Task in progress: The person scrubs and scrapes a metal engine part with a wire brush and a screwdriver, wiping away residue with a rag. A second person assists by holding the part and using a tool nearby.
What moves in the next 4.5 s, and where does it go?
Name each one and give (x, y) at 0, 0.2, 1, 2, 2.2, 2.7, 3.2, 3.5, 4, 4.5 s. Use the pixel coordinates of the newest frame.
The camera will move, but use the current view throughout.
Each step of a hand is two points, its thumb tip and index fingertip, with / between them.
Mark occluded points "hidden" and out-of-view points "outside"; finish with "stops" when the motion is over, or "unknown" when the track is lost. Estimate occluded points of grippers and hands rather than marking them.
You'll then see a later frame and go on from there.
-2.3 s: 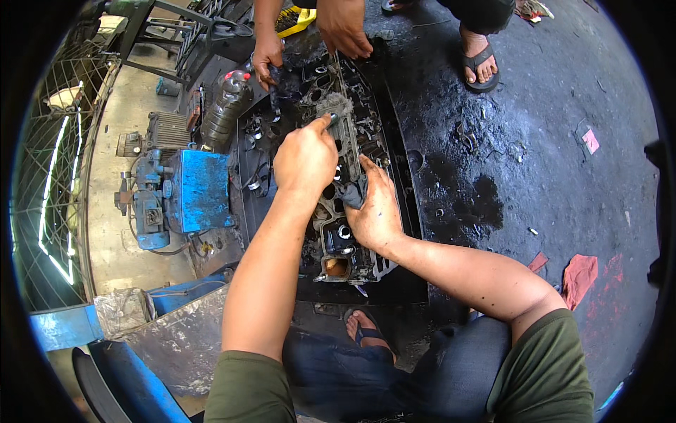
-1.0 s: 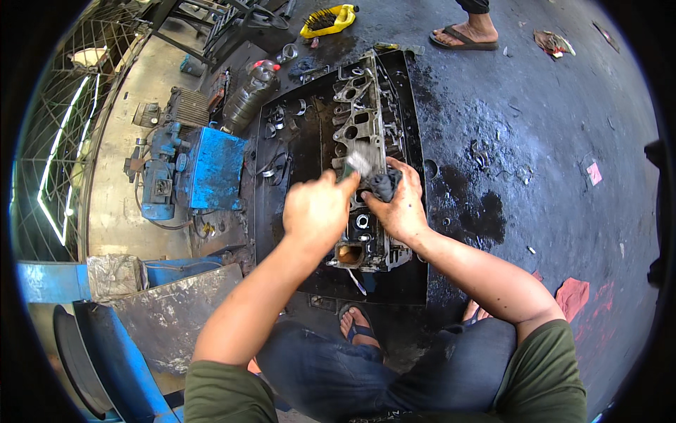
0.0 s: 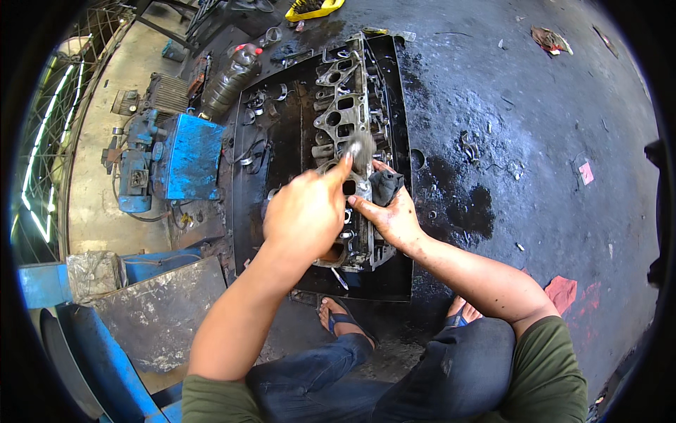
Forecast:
wide brush with yellow-tipped handle: (354, 154) (351, 165) (323, 273) (328, 149) (268, 185) (297, 255) stops
purple and white toothbrush: (339, 278) (339, 278) (339, 278) (339, 278) (339, 278) (323, 262) (303, 239) (282, 170) (315, 150) (320, 146)
small crumpled dark grey rag: (384, 186) (379, 184) (388, 196) (363, 196) (365, 194) (380, 190) (379, 187) (376, 185) (367, 187) (362, 189)
left hand: (336, 188)/(345, 162) (329, 187)/(342, 164) (317, 276)/(324, 264) (302, 175)/(315, 158) (268, 214)/(269, 197) (342, 271)/(330, 273) (316, 252)/(319, 253) (281, 190)/(286, 187) (309, 154)/(305, 151) (310, 148)/(303, 153)
right hand: (350, 201)/(369, 168) (350, 194)/(371, 163) (368, 200)/(379, 186) (365, 204)/(362, 180) (366, 201)/(364, 181) (382, 200)/(376, 175) (371, 198)/(373, 177) (367, 194)/(371, 175) (361, 198)/(364, 177) (359, 196)/(362, 179)

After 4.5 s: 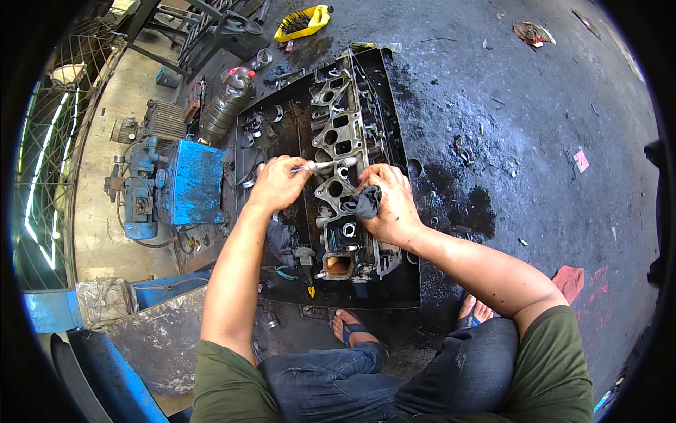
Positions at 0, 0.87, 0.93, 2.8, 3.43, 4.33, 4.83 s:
purple and white toothbrush: (320, 165) (318, 165) (325, 166) (345, 141) (351, 130) (367, 132) (368, 133)
small crumpled dark grey rag: (363, 202) (366, 203) (366, 203) (353, 202) (343, 209) stops
left hand: (310, 167)/(304, 172) (318, 168)/(298, 172) (318, 168)/(299, 172) (325, 140)/(306, 126) (317, 136)/(296, 118) (322, 140)/(300, 124) (323, 140)/(306, 128)
right hand: (361, 209)/(363, 193) (364, 211)/(363, 193) (364, 210)/(363, 194) (356, 210)/(358, 188) (353, 220)/(350, 190) stops

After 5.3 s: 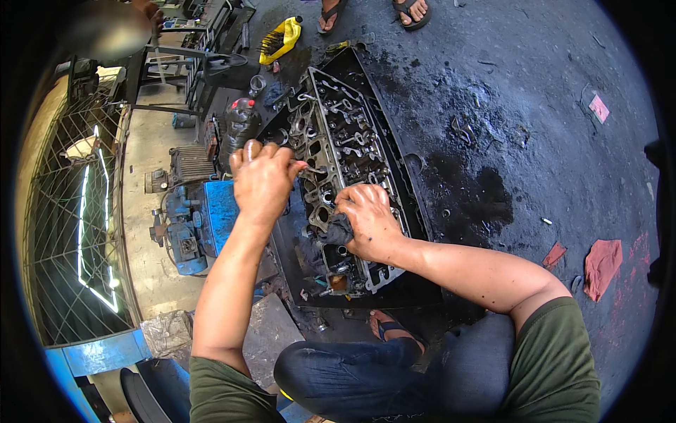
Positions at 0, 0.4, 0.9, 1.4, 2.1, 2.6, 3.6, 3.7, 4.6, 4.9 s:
metal engine cylinder head: (338, 184) (336, 184) (336, 185) (335, 186) (335, 200) (335, 192) (336, 187) stops
purple and white toothbrush: (313, 169) (322, 173) (320, 173) (287, 178) (338, 276) (313, 174) (299, 168) (310, 175) (311, 173) (305, 170)
small crumpled dark grey rag: (337, 231) (341, 228) (340, 229) (344, 226) (362, 217) (348, 223) (335, 231) stops
left hand: (310, 166)/(290, 161) (316, 172)/(298, 166) (312, 169)/(294, 161) (270, 179)/(250, 183) (332, 280)/(329, 280) (301, 174)/(293, 172) (295, 168)/(278, 167) (300, 169)/(283, 167) (306, 162)/(290, 171) (304, 173)/(289, 173)
right hand: (351, 237)/(340, 212) (351, 237)/(340, 212) (354, 237)/(341, 211) (356, 232)/(342, 208) (361, 224)/(353, 209) (351, 228)/(347, 209) (350, 239)/(337, 212) stops

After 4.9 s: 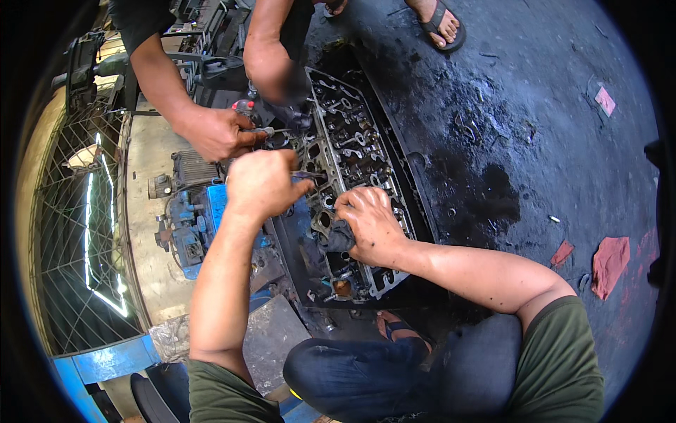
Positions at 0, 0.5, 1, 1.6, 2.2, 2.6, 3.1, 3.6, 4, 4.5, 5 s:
purple and white toothbrush: (304, 174) (309, 172) (310, 169) (326, 185) (320, 174) (320, 174) (314, 175) (316, 174) (289, 176) (345, 283) (346, 257)
small crumpled dark grey rag: (337, 236) (338, 236) (342, 233) (345, 232) (347, 231) (348, 229) (348, 228) (347, 230) (347, 232) (368, 220) (373, 209)
left hand: (304, 177)/(288, 178) (306, 173)/(291, 170) (308, 171)/(293, 166) (317, 178)/(299, 173) (316, 172)/(297, 168) (315, 170)/(294, 169) (305, 170)/(283, 171) (303, 172)/(281, 170) (288, 179)/(264, 177) (332, 284)/(327, 288) (338, 263)/(338, 262)
right hand: (354, 244)/(338, 217) (353, 242)/(338, 215) (354, 239)/(344, 216) (355, 237)/(346, 216) (355, 239)/(344, 215) (357, 235)/(346, 213) (354, 236)/(346, 213) (354, 236)/(347, 215) (355, 238)/(346, 215) (368, 226)/(357, 213) (372, 216)/(359, 196)

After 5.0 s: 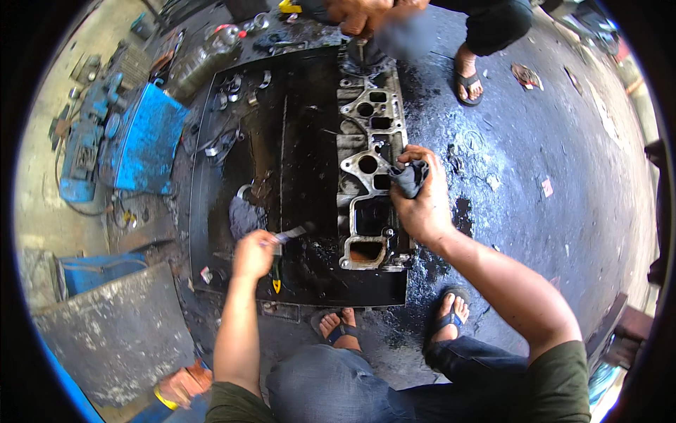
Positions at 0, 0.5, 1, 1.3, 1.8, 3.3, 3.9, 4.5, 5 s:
purple and white toothbrush: (287, 235) (370, 102) (375, 121) (379, 118) (364, 124) hidden hidden (364, 114) (322, 87)
small crumpled dark grey rag: (409, 179) (393, 178) (384, 179) (377, 177) (371, 176) (372, 174) (371, 174) (373, 175) (384, 179)
left hand: (276, 239)/(274, 238) (355, 89)/(347, 87) (374, 102)/(366, 100) (384, 87)/(373, 85) (361, 94)/(356, 90) (382, 99)/(372, 91) (373, 115)/(371, 105) (367, 104)/(356, 91) (308, 83)/(278, 84)
right hand: (396, 187)/(405, 161) (387, 189)/(403, 157) (382, 193)/(397, 157) (379, 194)/(392, 158) (375, 195)/(388, 158) (374, 194)/(388, 158) (373, 194)/(388, 159) (373, 195)/(387, 159) (379, 188)/(396, 160)

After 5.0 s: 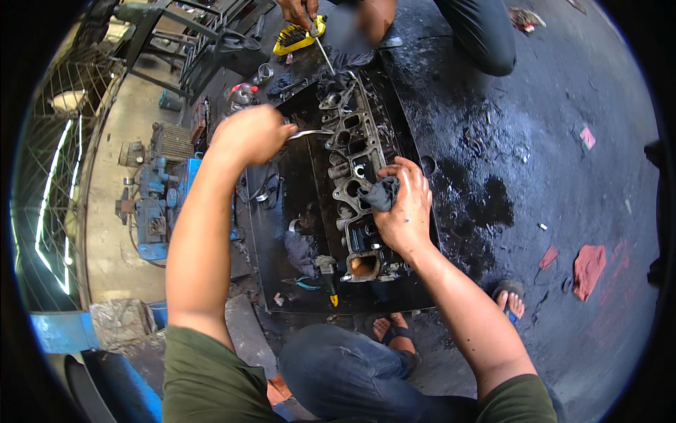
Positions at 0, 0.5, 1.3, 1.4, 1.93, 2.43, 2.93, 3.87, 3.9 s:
purple and white toothbrush: (303, 133) (362, 276) (339, 163) (342, 165) (344, 166) (326, 165) (329, 159) (321, 164) (328, 166)
small crumpled dark grey rag: (380, 194) (409, 186) (386, 192) (394, 191) (384, 196) (402, 191) (403, 191) (407, 191) (408, 191)
left hand: (289, 136)/(269, 144) (354, 277)/(349, 279) (327, 165)/(320, 165) (327, 166)/(321, 166) (328, 171)/(322, 174) (318, 164)/(311, 168) stops
right hand: (379, 202)/(385, 173) (395, 196)/(400, 171) (385, 199)/(389, 179) (385, 197)/(391, 176) (380, 202)/(386, 178) (392, 197)/(396, 176) (390, 193)/(394, 179) stops

